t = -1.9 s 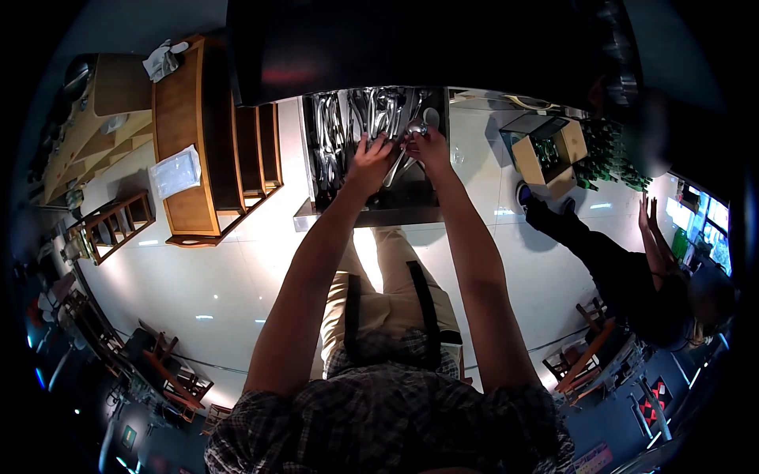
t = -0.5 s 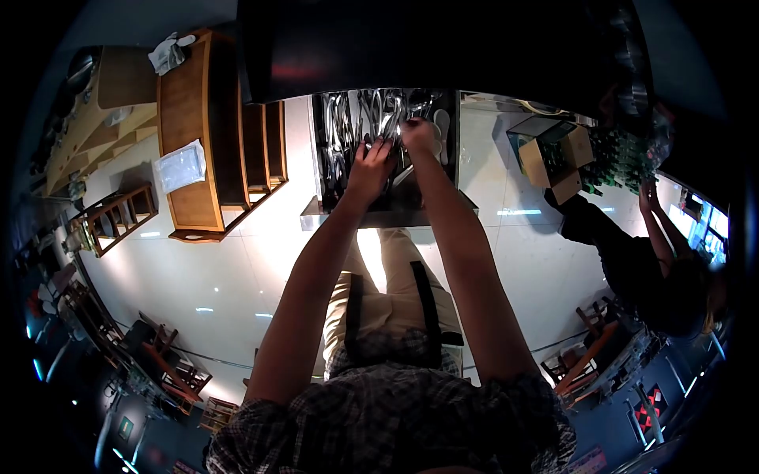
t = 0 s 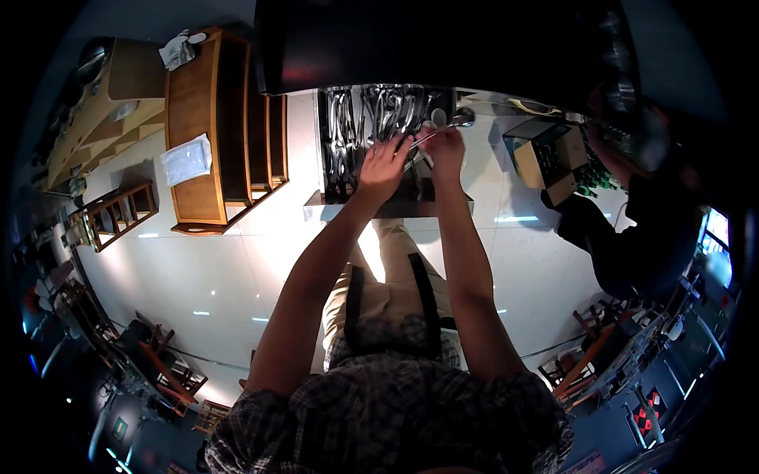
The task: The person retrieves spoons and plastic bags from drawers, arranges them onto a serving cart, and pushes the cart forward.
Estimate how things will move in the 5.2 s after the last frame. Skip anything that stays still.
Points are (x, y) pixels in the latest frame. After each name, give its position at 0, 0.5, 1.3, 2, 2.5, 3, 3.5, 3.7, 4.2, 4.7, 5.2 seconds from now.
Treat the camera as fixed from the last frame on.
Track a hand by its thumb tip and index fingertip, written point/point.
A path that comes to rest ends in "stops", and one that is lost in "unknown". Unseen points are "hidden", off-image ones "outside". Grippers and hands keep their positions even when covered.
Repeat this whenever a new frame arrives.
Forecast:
metal ladle spoon: (439, 130) (358, 159) (353, 160) (354, 157) (360, 172) (361, 206) (357, 222) (358, 225) (363, 238) (365, 234) (333, 204)
left hand: (399, 163)/(407, 139) (344, 198)/(349, 169) (345, 205)/(343, 176) (343, 204)/(343, 172) (361, 195)/(358, 179) (355, 219)/(355, 205) (349, 225)/(351, 211) (347, 229)/(353, 217) (352, 252)/(358, 245) (354, 246)/(349, 239) (325, 232)/(329, 236)
right hand: (439, 130)/(439, 130) (413, 143)/(411, 132) (409, 130)/(411, 129) (415, 131)/(417, 129) (391, 202)/(386, 189) (372, 233)/(367, 224) (360, 233)/(349, 213) (363, 232)/(348, 214) (369, 230)/(369, 228) (376, 228)/(363, 218) (414, 143)/(415, 126)

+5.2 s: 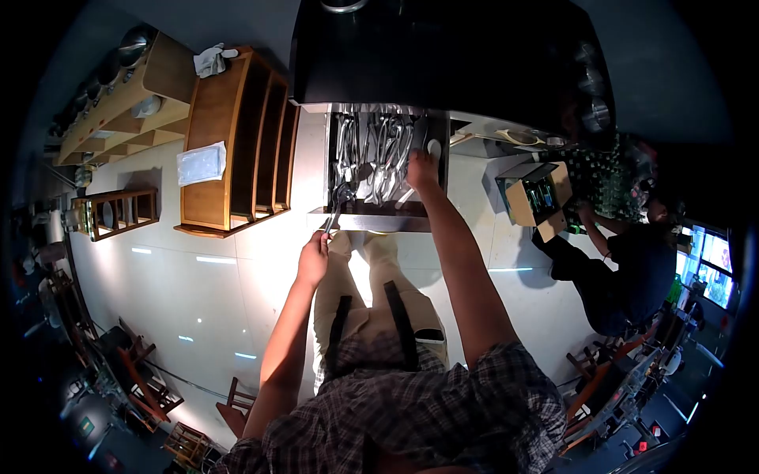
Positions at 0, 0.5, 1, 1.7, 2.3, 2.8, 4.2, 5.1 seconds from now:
metal ladle spoon: (336, 210) (348, 207) (350, 205) (350, 207) (312, 191) (306, 191) (288, 199) (141, 315)
steel-fronted utensil drawer: (387, 171) (387, 171) (387, 171) (387, 171) (384, 171) (382, 151) (358, 129) (149, 303)
left hand: (325, 234)/(328, 240) (333, 231)/(337, 235) (337, 229)/(339, 232) (337, 230)/(339, 233) (313, 220)/(311, 222) (301, 227)/(299, 221) (281, 236)/(279, 229) (154, 337)/(157, 332)
right hand: (411, 169)/(413, 154) (408, 175)/(409, 167) (395, 161)/(393, 153) (411, 170)/(405, 161) (376, 229)/(370, 215) (374, 194)/(364, 180) (395, 132)/(382, 129) (142, 317)/(145, 315)

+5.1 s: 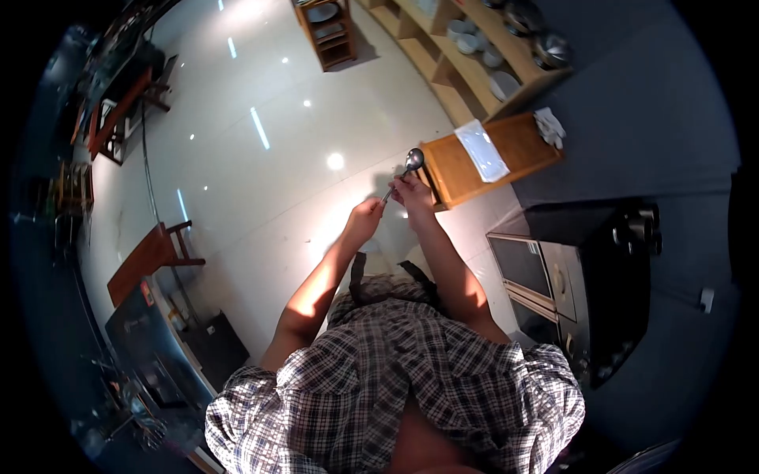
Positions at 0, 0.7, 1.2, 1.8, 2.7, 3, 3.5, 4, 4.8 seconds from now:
metal ladle spoon: (401, 178) (308, 44) (263, 7) outside outside outside outside outside outside
left hand: (384, 205)/(385, 204) (288, 56)/(285, 61) (248, 17)/(249, 19) outside outside outside outside outside outside
right hand: (399, 180)/(395, 179) (297, 49)/(293, 49) (256, 9)/(255, 9) outside outside outside outside stops

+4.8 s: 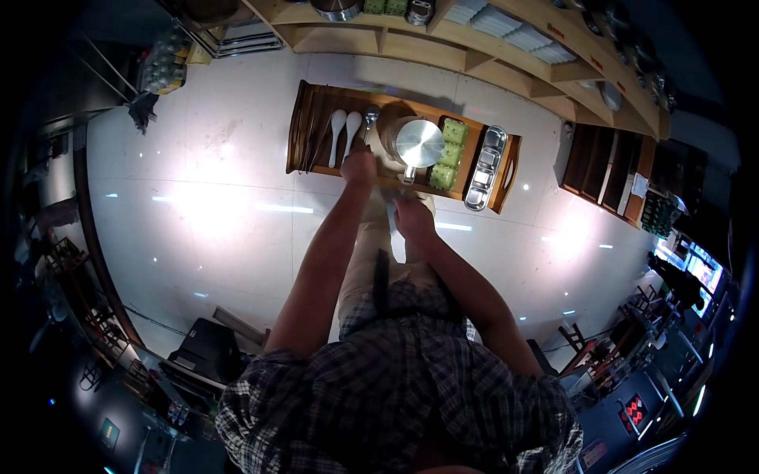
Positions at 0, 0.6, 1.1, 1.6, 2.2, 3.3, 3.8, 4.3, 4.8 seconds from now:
left hand: (366, 156)/(362, 151) (375, 202)/(385, 180) (538, 236)/(542, 231) (591, 255)/(592, 252) (635, 242)/(634, 241) (672, 237)/(673, 236) (682, 231)/(685, 229) (681, 235)/(684, 229) (677, 235)/(679, 230)
right hand: (397, 212)/(398, 207) (439, 221)/(443, 203) (553, 274)/(568, 268) (577, 303)/(586, 303) (624, 290)/(628, 289) (666, 264)/(668, 261) (677, 242)/(680, 240) (674, 229)/(675, 223) (673, 219)/(674, 212)

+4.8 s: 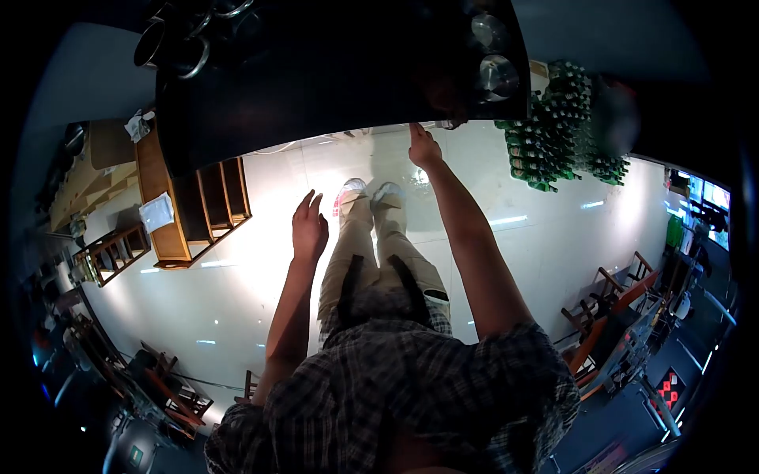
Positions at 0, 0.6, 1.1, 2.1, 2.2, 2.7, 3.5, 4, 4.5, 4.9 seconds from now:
steel-fronted drawer of plastic disposables: (415, 127) (422, 140) (424, 143) (424, 172) stops
clear plastic glove: hidden hidden (424, 165) (424, 165) (424, 165) (421, 164) (411, 164) (441, 177) (402, 212) (370, 211)
left hand: (318, 217)/(319, 196) (333, 196)/(339, 173) (372, 184)/(378, 158) (375, 232)/(384, 220) (376, 231)/(383, 220) (383, 237)/(384, 220) (380, 236)/(383, 219) (381, 233)/(383, 216) (388, 210)/(388, 199) (347, 218)/(347, 205)
right hand: (416, 144)/(413, 123) (412, 179)/(414, 160) (448, 165)/(446, 145) (454, 223)/(443, 210) (451, 220)/(442, 209) (433, 185)/(429, 173) (431, 179)/(431, 163) (476, 170)/(477, 164) (416, 209)/(415, 196) (410, 176)/(401, 164)

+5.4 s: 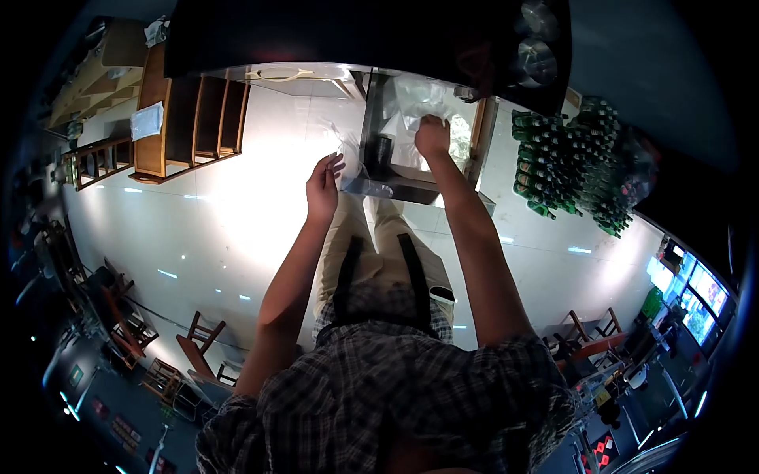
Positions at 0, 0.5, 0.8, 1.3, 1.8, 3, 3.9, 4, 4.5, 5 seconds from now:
clear plastic glove: (351, 156) (349, 152) (345, 138) (362, 140) (360, 135) (374, 130) (404, 142) (406, 142) (401, 141) (405, 136)
clear plastic glove: (414, 115) (409, 133) (415, 163) (432, 155) (403, 139) (438, 161) (442, 166) (443, 162) (436, 152) (436, 147)
left hand: (329, 168)/(335, 154) (336, 166)/(342, 153) (333, 155)/(339, 141) (347, 151)/(353, 137) (343, 149)/(349, 136) (357, 145)/(364, 129) (408, 156)/(413, 149) (406, 153)/(411, 148) (379, 137)/(383, 133) (367, 147)/(377, 141)
right hand: (424, 129)/(422, 119) (439, 149)/(437, 142) (443, 161)/(447, 161) (474, 149)/(474, 142) (417, 147)/(424, 126) (474, 157)/(473, 151) (438, 163)/(462, 138) (429, 167)/(465, 134) (451, 154)/(452, 148) (453, 148)/(458, 132)

